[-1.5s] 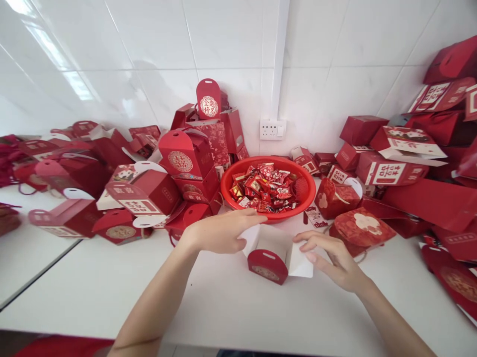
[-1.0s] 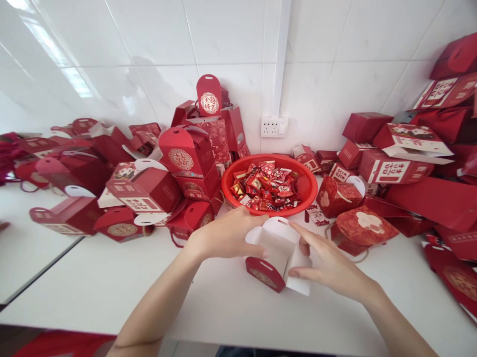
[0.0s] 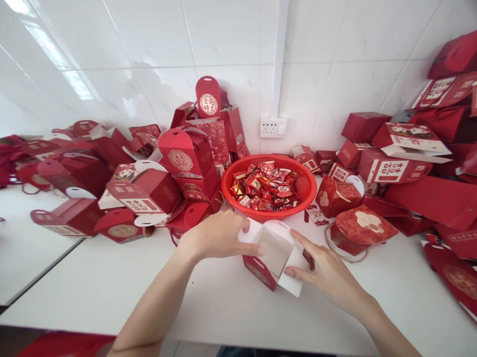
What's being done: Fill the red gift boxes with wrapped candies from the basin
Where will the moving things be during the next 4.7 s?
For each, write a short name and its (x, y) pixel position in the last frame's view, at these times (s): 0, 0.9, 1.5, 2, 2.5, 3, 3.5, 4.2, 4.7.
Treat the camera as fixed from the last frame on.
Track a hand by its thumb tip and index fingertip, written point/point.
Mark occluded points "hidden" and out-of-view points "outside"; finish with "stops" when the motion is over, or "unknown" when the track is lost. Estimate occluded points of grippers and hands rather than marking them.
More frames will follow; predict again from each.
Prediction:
left hand: (261, 252)/(245, 236) (252, 254)/(248, 235) (256, 204)/(247, 217) (256, 204)/(247, 219) (256, 204)/(251, 214) (264, 183)/(265, 182) (261, 185)/(264, 180) (261, 203)/(263, 206) (263, 179)/(264, 180)
right hand: (287, 264)/(288, 229) (304, 239)/(304, 220) (268, 208)/(261, 202) (263, 216)/(251, 199) (257, 184)/(265, 182) (266, 168)/(264, 164) (266, 169)/(264, 168) (269, 172)/(263, 169) (262, 179)/(254, 170)

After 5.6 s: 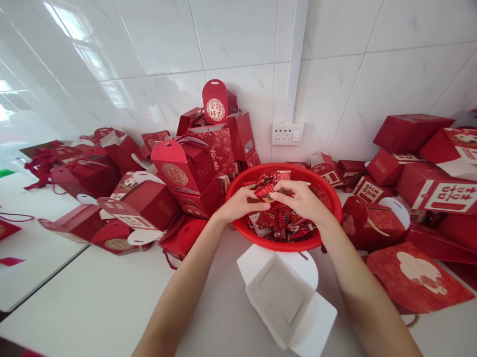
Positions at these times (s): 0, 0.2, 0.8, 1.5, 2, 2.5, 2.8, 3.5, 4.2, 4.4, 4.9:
small red and gold candy: (267, 197) (267, 194) (265, 195) (269, 193) (276, 186) (286, 193) hidden hidden hidden hidden hidden
red candy packet: hidden hidden hidden hidden hidden hidden hidden (274, 199) (276, 188) (278, 185) (289, 173)
left hand: (273, 207)/(270, 209) (271, 195)/(267, 203) (267, 190)/(268, 190) (269, 187)/(271, 186) (267, 183)/(266, 182) (257, 188)/(259, 185) (257, 192)/(258, 190) (270, 200)/(270, 193) (270, 192)/(270, 180) (270, 195)/(271, 176) (265, 187)/(267, 184)
right hand: (270, 194)/(274, 200) (269, 194)/(270, 196) (269, 196)/(271, 197) (275, 189)/(278, 195) (285, 181)/(289, 184) (279, 198)/(280, 198) (283, 192)/(281, 193) (283, 190)/(280, 187) (275, 193)/(274, 181) (278, 190)/(277, 179) (288, 180)/(293, 170)

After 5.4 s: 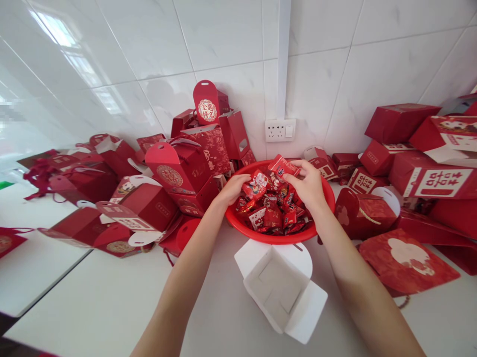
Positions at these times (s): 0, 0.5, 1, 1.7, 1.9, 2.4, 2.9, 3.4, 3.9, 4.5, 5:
red candy packet: (282, 169) (282, 172) (280, 171) (279, 170) (279, 176) (282, 175) (281, 176) (295, 165) (303, 161) (307, 163) (308, 165)
red and white cartoon candy packet: (256, 185) (253, 186) (251, 183) (247, 183) (249, 183) (266, 172) (268, 171) (288, 163) (297, 160) (299, 163) (298, 165)
left hand: (255, 177)/(255, 179) (259, 176)/(256, 176) (252, 174)/(249, 172) (251, 170)/(247, 171) (252, 170)/(246, 172) (275, 172)/(267, 165) (273, 166)/(266, 162) (259, 173)/(258, 175) (268, 194)/(275, 185) (262, 192)/(265, 197) (273, 200)/(276, 183)
right hand: (282, 175)/(287, 166) (283, 177)/(285, 170) (284, 175)/(287, 171) (283, 176)/(290, 173) (278, 175)/(286, 177) (275, 180)/(272, 178) (273, 180)/(275, 172) (288, 165)/(298, 161) (297, 161)/(308, 159) (301, 161)/(311, 160) (303, 161)/(310, 161)

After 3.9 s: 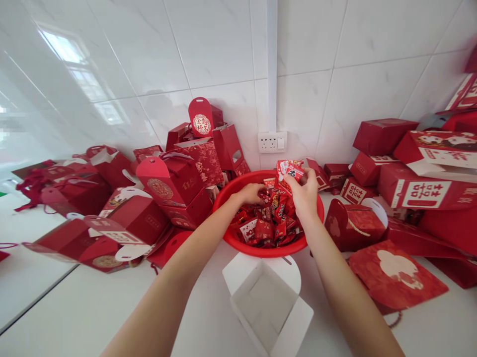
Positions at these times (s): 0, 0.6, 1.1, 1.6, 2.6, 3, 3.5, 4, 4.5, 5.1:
red candy packet: (292, 174) (297, 176) (297, 177) (295, 178) (293, 179) (293, 179) (292, 180) (291, 180) (295, 179) (303, 179)
red and white cartoon candy packet: (286, 173) (289, 176) (288, 177) (287, 179) (284, 180) (284, 180) (283, 181) (282, 181) (286, 179) (295, 177)
left hand: (262, 205)/(268, 196) (256, 204)/(259, 208) (267, 211)/(271, 194) (264, 209)/(264, 204) (269, 199)/(262, 202) (262, 207)/(259, 207) (266, 197)/(261, 199) (265, 192)/(261, 196) (255, 187)/(249, 189) (259, 189)/(257, 192)
right hand: (286, 174)/(297, 171) (291, 174)/(300, 172) (292, 174)/(300, 173) (291, 175)/(298, 173) (289, 176)/(292, 175) (287, 176)/(291, 176) (287, 176)/(291, 175) (287, 176)/(290, 175) (292, 172)/(294, 172) (301, 172)/(305, 173)

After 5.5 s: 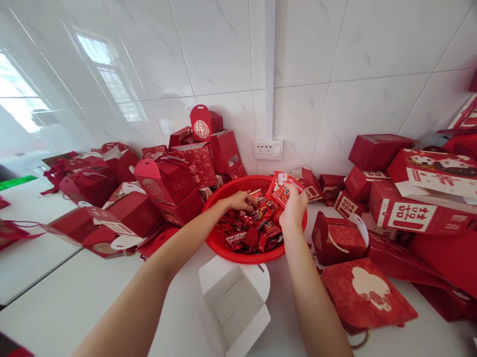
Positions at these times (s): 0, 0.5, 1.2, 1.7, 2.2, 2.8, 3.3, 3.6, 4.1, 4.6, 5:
red gift box with white interior: (234, 302) (234, 302) (234, 302) (234, 302) (234, 302) (234, 302) (234, 302) (234, 302) (234, 314) (233, 320) (230, 323)
red candy packet: (287, 189) (283, 190) (282, 192) (276, 192) (267, 187) (263, 191) (256, 198) (257, 207) (229, 267) (220, 281) (215, 306)
red and white cartoon candy packet: (279, 187) (277, 189) (276, 190) (271, 190) (263, 182) (255, 180) (247, 185) (248, 193) (223, 258) (216, 278) (211, 320)
small white and red candy: hidden hidden (257, 193) (254, 186) (250, 176) (240, 196) (236, 206) (238, 214) (230, 294) (215, 319) hidden
left hand: (253, 212)/(256, 209) (255, 217)/(254, 217) (249, 196)/(248, 197) (252, 181)/(249, 189) (248, 179)/(251, 170) (242, 206)/(237, 187) (235, 218)/(224, 207) (231, 229)/(226, 215) (206, 293)/(209, 280) (200, 307)/(219, 280) (199, 306)/(216, 285)
right hand: (287, 184)/(290, 184) (283, 184)/(288, 185) (281, 184)/(286, 185) (276, 184)/(280, 185) (265, 181)/(270, 177) (246, 187)/(258, 175) (235, 199)/(250, 182) (238, 211)/(251, 191) (223, 280)/(219, 251) (218, 288)/(211, 281) (227, 298)/(215, 307)

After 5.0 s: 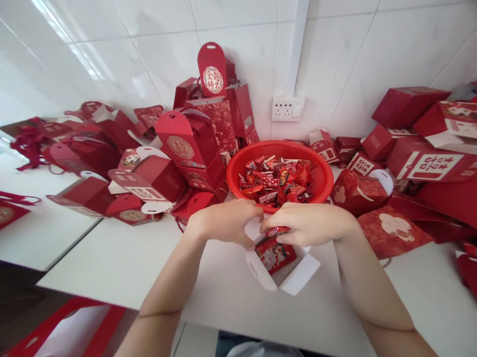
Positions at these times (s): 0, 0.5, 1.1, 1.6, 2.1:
red candy packet: (277, 243) (276, 255) (276, 262) stops
left hand: (255, 246)/(265, 231) (255, 244)/(264, 230) (253, 248)/(260, 228) (253, 249)/(260, 228) (256, 261)/(263, 239)
right hand: (281, 238)/(272, 245) (276, 256)/(272, 247) (285, 249)/(272, 262) (286, 247)/(276, 249) (301, 256)/(301, 221)

